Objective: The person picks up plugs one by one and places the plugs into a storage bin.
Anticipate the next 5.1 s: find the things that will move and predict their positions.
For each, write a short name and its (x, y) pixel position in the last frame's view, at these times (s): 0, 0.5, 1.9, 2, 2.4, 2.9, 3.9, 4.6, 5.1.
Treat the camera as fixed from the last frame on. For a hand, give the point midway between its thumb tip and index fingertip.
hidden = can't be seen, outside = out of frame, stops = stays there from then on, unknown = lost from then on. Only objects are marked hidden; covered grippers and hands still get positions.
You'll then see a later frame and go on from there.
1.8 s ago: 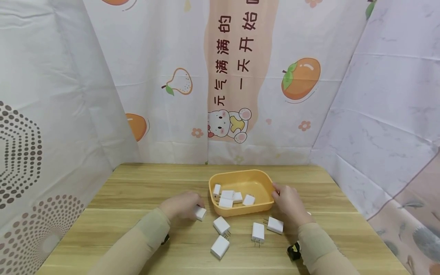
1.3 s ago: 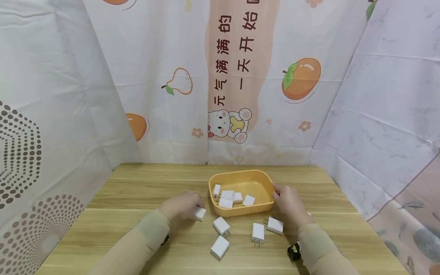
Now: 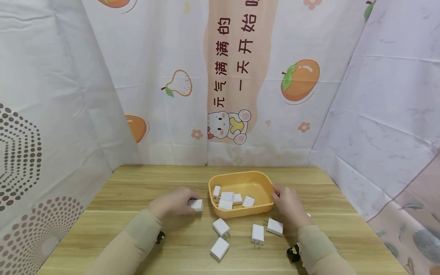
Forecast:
white charger plug: (197, 205) (198, 193) (205, 187) (206, 187) (213, 185) (220, 181) (225, 182) (227, 186) (231, 189)
left hand: (201, 209) (203, 197) (211, 191) (213, 190) (219, 187) (226, 182) (231, 183) (230, 186) (230, 187)

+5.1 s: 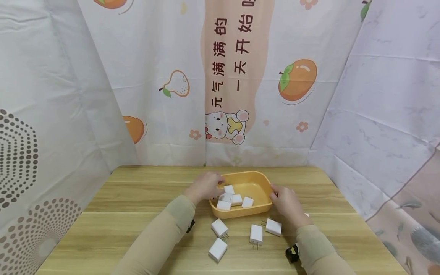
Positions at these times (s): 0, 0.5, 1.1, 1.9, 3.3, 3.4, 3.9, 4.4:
left hand: (228, 188) (229, 189) (229, 193) (218, 198) (213, 213) (214, 216) (218, 229) (222, 243)

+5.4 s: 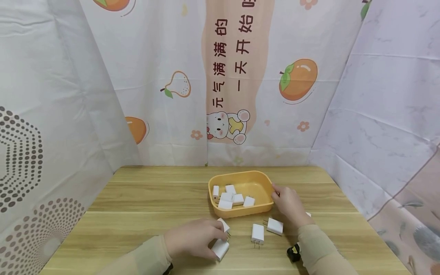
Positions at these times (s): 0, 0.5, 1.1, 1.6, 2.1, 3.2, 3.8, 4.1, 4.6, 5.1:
white charger plug: (221, 249) (221, 248) (221, 248) (221, 249) (221, 248) (225, 230) (221, 215) (221, 213) (221, 200) (220, 187)
left hand: (225, 255) (226, 255) (224, 251) (224, 251) (224, 250) (228, 232) (225, 218) (225, 216) (226, 202) (225, 191)

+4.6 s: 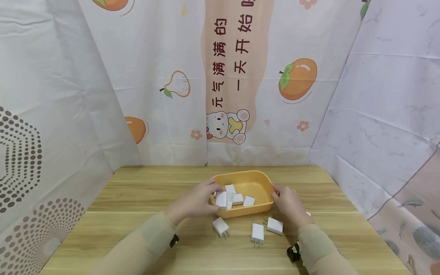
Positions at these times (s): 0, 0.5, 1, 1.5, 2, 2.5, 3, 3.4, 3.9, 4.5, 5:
white charger plug: (221, 199) (220, 187) (219, 184) (221, 184) (221, 186) stops
left hand: (225, 202) (225, 191) (224, 187) (225, 188) (226, 189) (227, 191) (229, 193) (232, 196) (232, 203) (228, 211) (221, 214)

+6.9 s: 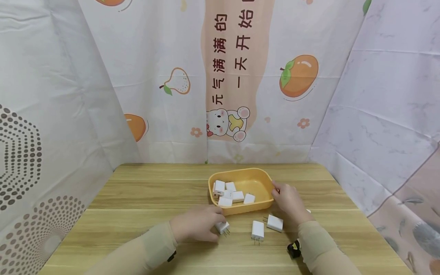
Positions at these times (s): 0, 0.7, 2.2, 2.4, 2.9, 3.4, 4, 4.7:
white charger plug: (222, 226) (218, 234) (219, 233) (221, 233) (222, 210) (219, 198) (220, 194) (227, 187)
left hand: (225, 235) (220, 239) (221, 240) (223, 239) (229, 213) (226, 201) (228, 197) (234, 191)

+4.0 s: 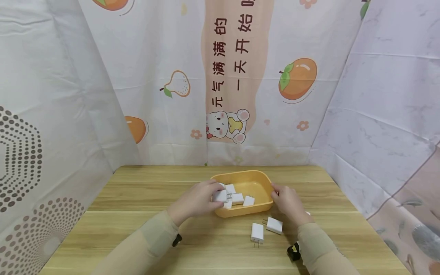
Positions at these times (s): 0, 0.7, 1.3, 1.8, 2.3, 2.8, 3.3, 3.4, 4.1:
white charger plug: (220, 196) (227, 189) (230, 195) (232, 199) stops
left hand: (228, 199) (233, 193) (236, 197) (237, 201) (238, 201) (235, 196) (222, 189) (220, 187) (218, 186)

